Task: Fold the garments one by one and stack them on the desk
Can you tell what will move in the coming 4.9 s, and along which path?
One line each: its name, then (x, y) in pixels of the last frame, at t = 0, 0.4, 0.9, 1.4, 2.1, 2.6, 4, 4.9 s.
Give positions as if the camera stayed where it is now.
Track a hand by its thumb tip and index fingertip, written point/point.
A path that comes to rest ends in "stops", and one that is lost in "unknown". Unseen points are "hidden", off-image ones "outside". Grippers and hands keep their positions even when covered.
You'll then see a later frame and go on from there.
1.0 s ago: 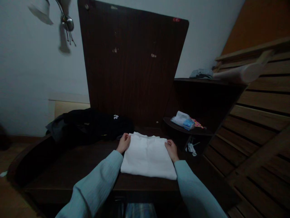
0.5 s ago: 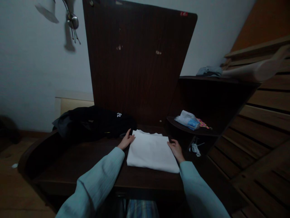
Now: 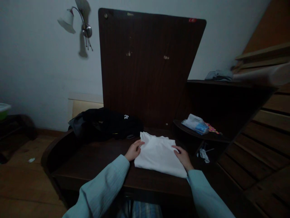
left hand: (139, 150)/(145, 144) (141, 146)/(144, 138) (143, 140)/(145, 131) (143, 143)/(141, 135) (138, 157)/(145, 150) (140, 156)/(145, 149) (139, 150)/(144, 146) (140, 159)/(142, 149)
right hand: (175, 150)/(172, 147) (174, 150)/(171, 145) (175, 145)/(174, 140) (176, 149)/(174, 147) (175, 149)/(174, 148) (175, 149)/(174, 149) (175, 149)/(175, 146) (183, 168)/(182, 161)

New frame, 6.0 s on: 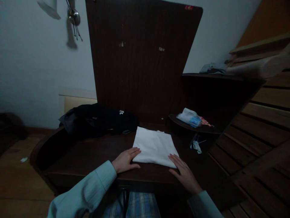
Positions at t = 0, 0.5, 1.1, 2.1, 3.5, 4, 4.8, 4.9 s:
white T-shirt: (155, 148) (154, 168) (158, 158) (151, 149) stops
left hand: (140, 170)/(142, 153) (131, 189)/(139, 171) (135, 156)/(136, 160) (129, 138)/(128, 134) (135, 149)/(135, 142) (137, 151)/(137, 145) (136, 157)/(141, 151) (136, 159)/(141, 151)
right hand: (170, 170)/(167, 158) (183, 201)/(174, 178) (179, 164)/(178, 162) (169, 143)/(171, 143) (164, 146)/(164, 144) (163, 153)/(161, 144) (165, 151)/(163, 142) (166, 149)/(164, 141)

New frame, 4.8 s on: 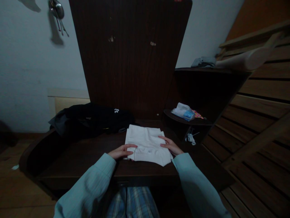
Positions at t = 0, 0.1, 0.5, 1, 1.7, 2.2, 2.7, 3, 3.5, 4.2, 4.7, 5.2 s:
white T-shirt: (147, 145) (147, 144) (147, 144) (148, 147) (147, 157) (147, 155) (146, 154) stops
left hand: (133, 153)/(137, 147) (133, 155)/(138, 147) (135, 150)/(138, 148) (133, 134)/(133, 129) (128, 133)/(129, 131) (129, 132)/(130, 131) (129, 133)/(131, 131) (128, 133)/(128, 131) (137, 139)/(134, 132) (130, 134)/(129, 131) stops
right hand: (161, 145)/(159, 137) (162, 143)/(160, 135) (161, 142)/(160, 138) (159, 134)/(157, 132) (159, 133)/(159, 133) (161, 133)/(158, 131) (159, 134)/(156, 133) (160, 132)/(160, 129) (149, 139)/(149, 132) (156, 134)/(155, 131) stops

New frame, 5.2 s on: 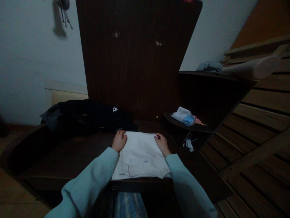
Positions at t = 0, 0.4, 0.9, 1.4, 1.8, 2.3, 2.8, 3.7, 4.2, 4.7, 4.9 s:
white T-shirt: (141, 156) (141, 156) (141, 156) (141, 156) (141, 155) (141, 155) (136, 147) (145, 148) (144, 148) (155, 148) (159, 148)
left hand: (125, 135)/(126, 133) (125, 135)/(126, 133) (122, 135)/(126, 132) (128, 137)/(126, 131) (126, 132)/(125, 130) (128, 139)/(131, 130) (119, 133)/(120, 126) (124, 133)/(124, 133) (126, 137)/(127, 133) (130, 149)/(134, 150) (129, 141)/(132, 141)
right hand: (155, 137)/(154, 135) (155, 137)/(154, 135) (156, 137)/(154, 135) (155, 138)/(156, 136) (155, 137)/(156, 137) (156, 136)/(157, 135) (152, 151)/(147, 146) (162, 138)/(167, 136) (157, 148)/(161, 140) (164, 139)/(163, 136) (141, 150)/(144, 142)

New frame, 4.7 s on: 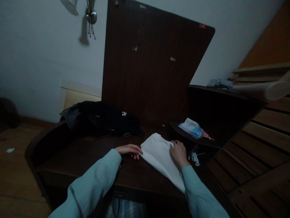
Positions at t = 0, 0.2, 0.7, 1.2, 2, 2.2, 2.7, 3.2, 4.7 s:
white T-shirt: (161, 157) (165, 157) (167, 153) (166, 142) (168, 142) (171, 142) stops
black T-shirt with yellow and white print: (112, 119) (112, 119) (112, 119) (112, 119) (112, 119) (112, 119) (112, 119) (113, 120) (118, 127)
left hand: (139, 155)/(141, 156) (137, 146)/(139, 146) (134, 143)/(135, 142) (134, 142)/(135, 142) (130, 139)/(132, 138) (126, 136)/(128, 132) (121, 133)/(123, 126) (118, 131)/(117, 125) (122, 132)/(125, 133)
right hand: (171, 148)/(169, 145) (147, 156)/(150, 149) (157, 162)/(148, 154) (160, 154)/(157, 146) (154, 146)/(154, 144) (151, 144)/(149, 145) (143, 144)/(141, 145) stops

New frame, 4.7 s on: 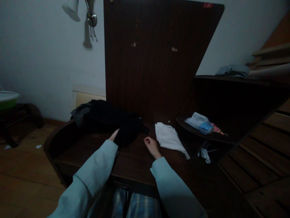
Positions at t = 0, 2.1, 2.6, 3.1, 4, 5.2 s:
black T-shirt with yellow and white print: (122, 124) (135, 134) (136, 135) (137, 136) (136, 163) (132, 160)
left hand: (127, 129)/(129, 130) (129, 135)/(131, 132) (127, 134)/(132, 129) (129, 133)/(128, 132) (141, 156)/(137, 159) (124, 125)/(126, 126)

